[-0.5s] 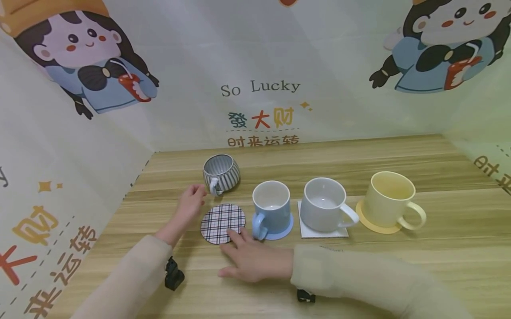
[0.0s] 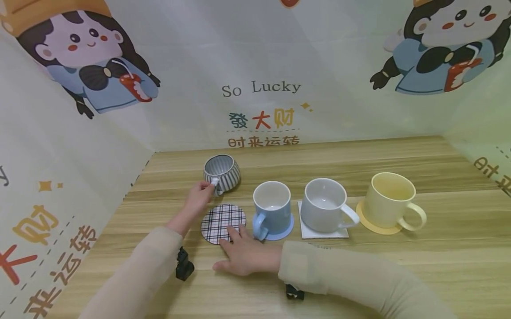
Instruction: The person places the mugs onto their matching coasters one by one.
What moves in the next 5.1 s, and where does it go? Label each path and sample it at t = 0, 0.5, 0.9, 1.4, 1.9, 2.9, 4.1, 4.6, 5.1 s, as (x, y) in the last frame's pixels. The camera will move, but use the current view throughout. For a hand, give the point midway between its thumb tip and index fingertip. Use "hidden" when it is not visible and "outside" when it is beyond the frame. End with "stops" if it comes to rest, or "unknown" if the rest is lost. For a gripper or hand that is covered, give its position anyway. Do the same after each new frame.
gray striped mug: (222, 174) (222, 173) (222, 173) (221, 174) (214, 174) (214, 184) (212, 202) (214, 208) (216, 211)
left hand: (210, 183) (216, 185) (215, 185) (213, 183) (207, 184) (201, 195) (196, 213) (198, 219) (200, 222)

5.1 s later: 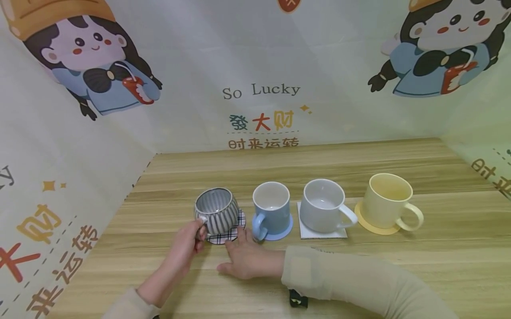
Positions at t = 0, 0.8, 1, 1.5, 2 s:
left hand: (201, 222) (206, 227) stops

